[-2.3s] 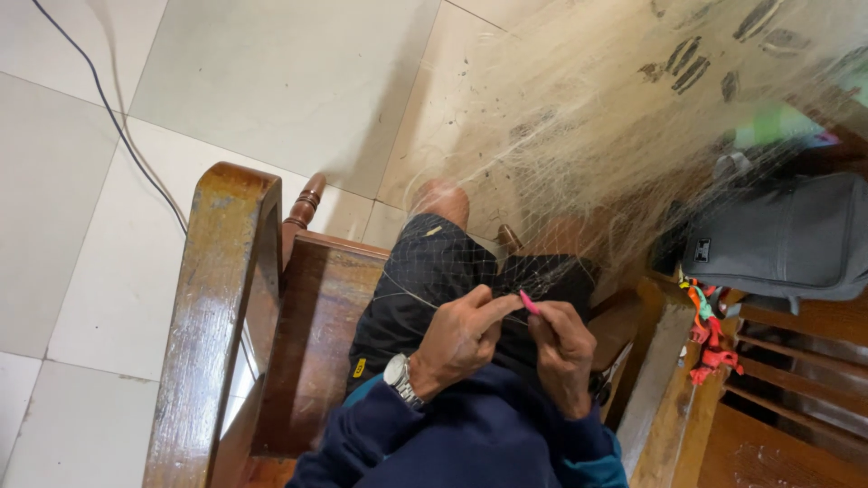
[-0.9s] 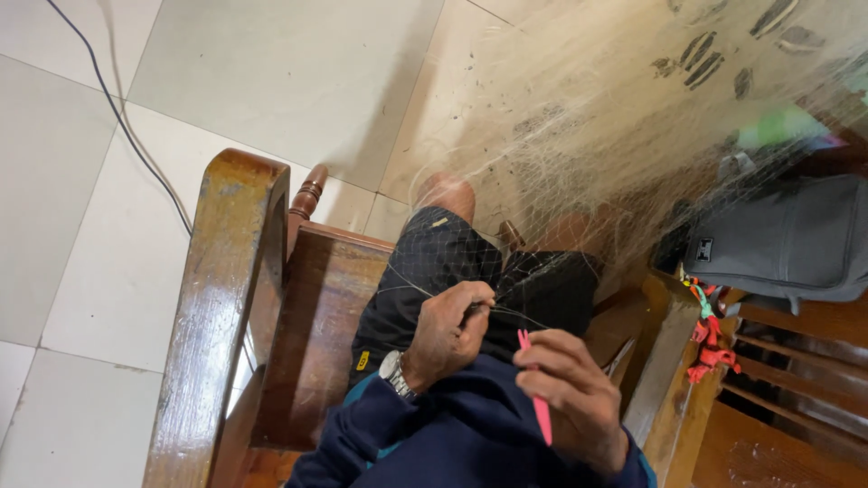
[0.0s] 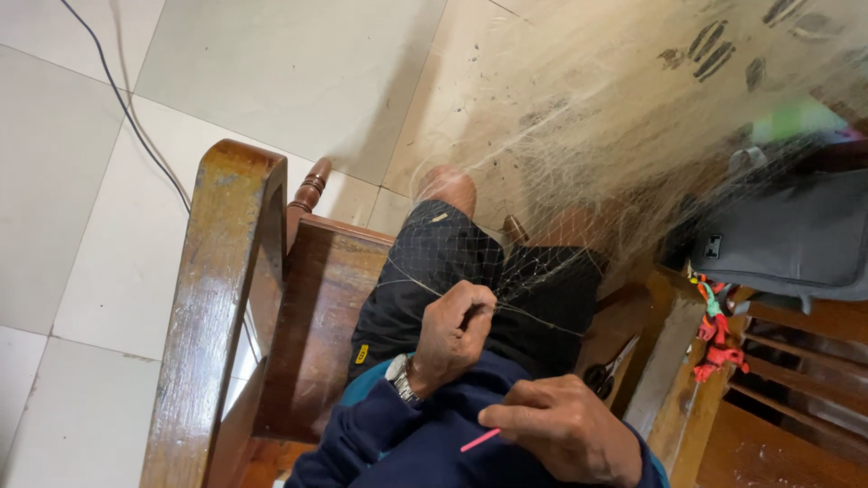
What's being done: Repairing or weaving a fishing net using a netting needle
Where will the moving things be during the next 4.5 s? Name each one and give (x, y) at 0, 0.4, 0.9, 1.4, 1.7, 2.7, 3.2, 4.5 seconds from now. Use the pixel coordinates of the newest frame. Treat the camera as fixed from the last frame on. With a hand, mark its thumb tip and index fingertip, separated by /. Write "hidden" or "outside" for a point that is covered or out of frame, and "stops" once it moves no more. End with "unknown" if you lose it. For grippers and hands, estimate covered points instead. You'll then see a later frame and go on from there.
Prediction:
pink netting needle: (494, 432) (470, 451) (409, 444) (365, 372) (339, 355) (548, 254) (528, 292) (434, 458)
left hand: (483, 306)/(492, 309) (499, 301)/(505, 298) (493, 303)/(500, 297) (491, 302)/(488, 288) (485, 297)/(481, 285) (494, 285)/(494, 283) (497, 293)/(497, 294) (500, 305)/(499, 311)
right hand: (496, 430)/(483, 415) (479, 440)/(462, 435) (420, 443)/(400, 432) (373, 379)/(366, 374) (349, 363)/(346, 356) (564, 253)/(545, 244) (537, 296)/(533, 285) (440, 447)/(433, 450)

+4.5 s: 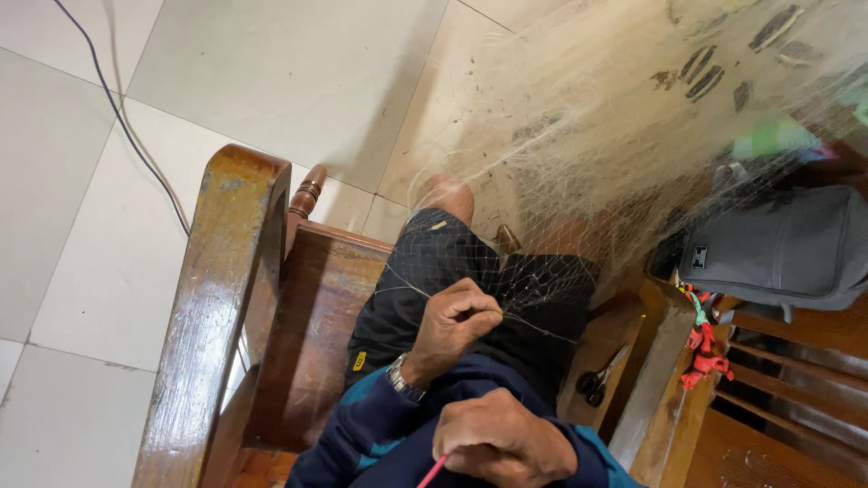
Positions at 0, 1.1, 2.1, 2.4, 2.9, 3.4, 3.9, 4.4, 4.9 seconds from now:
pink netting needle: (441, 464) (533, 305) (515, 297) (490, 295) (430, 429) (598, 378) (529, 341) (551, 354) (554, 354)
translucent fishing net: (617, 141) (616, 140) (623, 143) (624, 143) (624, 142) (623, 149) (614, 156) (627, 174) (633, 174)
left hand: (500, 311)/(498, 317) (491, 292)/(492, 306) (480, 292)/(490, 300) (490, 293)/(494, 307) (475, 287)/(495, 304) (468, 303)/(487, 295) (476, 294)/(495, 294) (493, 305)/(515, 297) (527, 315)/(538, 309)
right hand: (448, 452)/(440, 456) (544, 303)/(539, 298) (515, 298)/(517, 290) (495, 298)/(501, 288) (443, 441)/(422, 437) (605, 407)/(583, 380) (525, 327)/(513, 330) (550, 346)/(543, 347) (553, 350)/(542, 348)

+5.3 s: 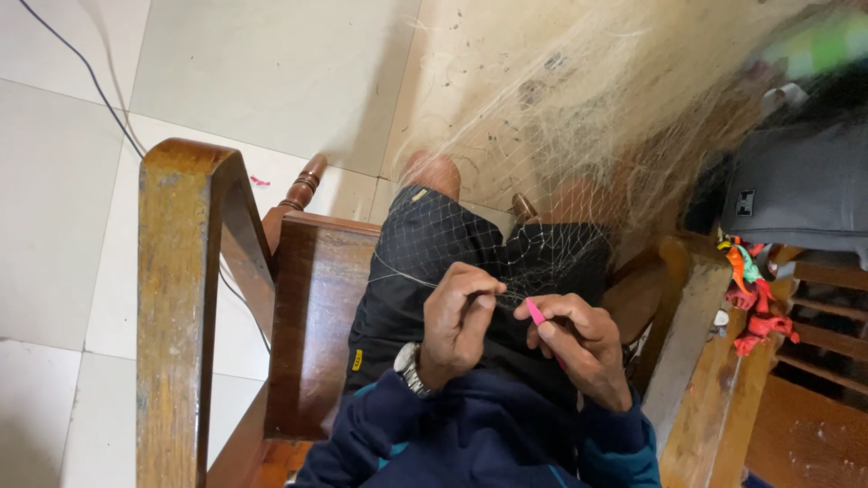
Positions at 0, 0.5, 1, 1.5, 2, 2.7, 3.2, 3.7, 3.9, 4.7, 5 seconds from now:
pink netting needle: (542, 325) (517, 307) (501, 301) (530, 274) (500, 294) (465, 277) (437, 290) (581, 251) (599, 225) (348, 388) (510, 252)
translucent fishing net: (606, 100) (593, 92) (596, 83) (599, 74) (590, 71) (601, 77) (596, 79) (594, 78) (597, 78) (608, 75) (608, 72)
left hand: (485, 293)/(497, 286) (469, 297)/(477, 294) (471, 305)/(478, 295) (465, 303)/(476, 305) (460, 313)/(470, 322) (470, 321)/(481, 331) (473, 323)/(481, 319) (465, 319)/(476, 324) (472, 311)/(476, 312) (485, 283)/(481, 292) (479, 285)/(480, 282)
right hand: (541, 322)/(531, 320) (517, 312)/(505, 307) (507, 307)/(495, 302) (547, 275)/(537, 269) (512, 291)/(507, 285) (476, 282)/(480, 290) (451, 289)/(461, 298) (597, 248)/(595, 246) (616, 213)/(613, 207) (385, 377)/(373, 385) (502, 287)/(482, 280)

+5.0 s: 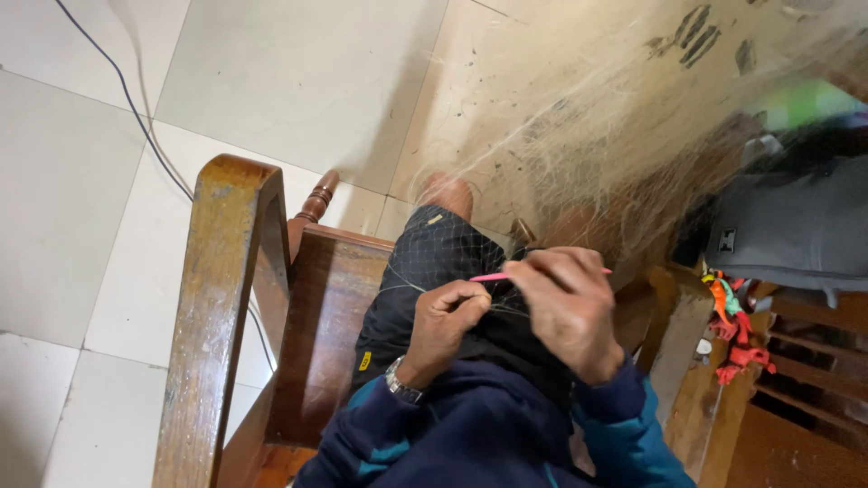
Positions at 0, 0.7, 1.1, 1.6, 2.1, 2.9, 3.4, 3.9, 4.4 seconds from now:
pink netting needle: (526, 274) (508, 296) (489, 286) (532, 288) (399, 445) (407, 414) (516, 310) (525, 320) (518, 318)
left hand: (489, 302)/(490, 300) (486, 302)/(490, 296) (494, 301)/(493, 299) (501, 299)/(502, 300) (489, 301)/(492, 310) (482, 314)/(489, 319) (475, 303)/(478, 323) (470, 301)/(473, 315) (468, 300)/(471, 311)
right hand: (518, 304)/(499, 297) (518, 294)/(513, 286) (505, 292)/(497, 276) (521, 288)/(518, 283) (423, 426)/(409, 426) (415, 407)/(397, 413) (529, 315)/(521, 303) (527, 334)/(519, 312) (518, 338)/(513, 327)

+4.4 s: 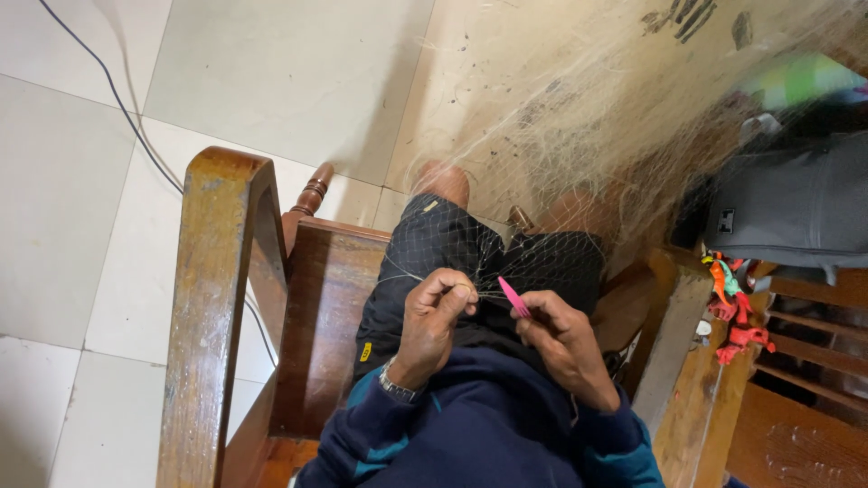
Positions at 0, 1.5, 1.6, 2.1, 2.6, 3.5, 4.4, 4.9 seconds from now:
pink netting needle: (518, 304) (519, 308) (531, 304) (713, 364) (542, 275) (515, 281) (510, 291) (485, 286)
right hand: (519, 323)/(513, 312) (520, 311)/(523, 321) (531, 307)/(532, 316) (699, 361)/(695, 361) (559, 281)/(547, 266) (531, 278)/(520, 274) (524, 289)/(512, 284) (500, 289)/(498, 276)

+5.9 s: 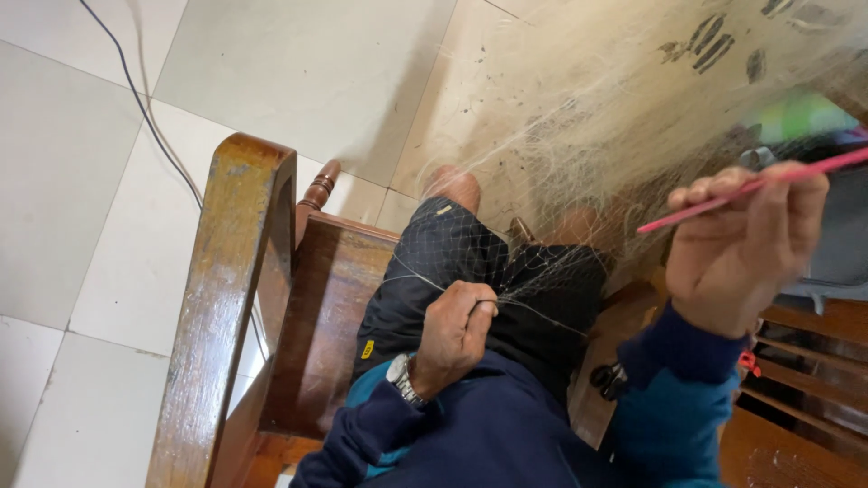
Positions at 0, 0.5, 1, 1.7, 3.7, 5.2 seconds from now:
pink netting needle: (759, 187) (766, 149) (834, 348) (555, 294) hidden (569, 243)
translucent fishing net: (621, 125) (621, 117) (634, 123) (655, 122) (627, 136) (626, 130)
left hand: (487, 300)/(497, 304) (490, 293)/(495, 293) (509, 300)/(528, 292) (519, 290)/(532, 289) (509, 307)/(517, 302) (512, 290)/(509, 295)
right hand: (772, 186)/(764, 177) (781, 148)/(775, 147) (821, 349)/(795, 333) (560, 306)/(553, 302) (506, 473)/outside (582, 244)/(570, 232)

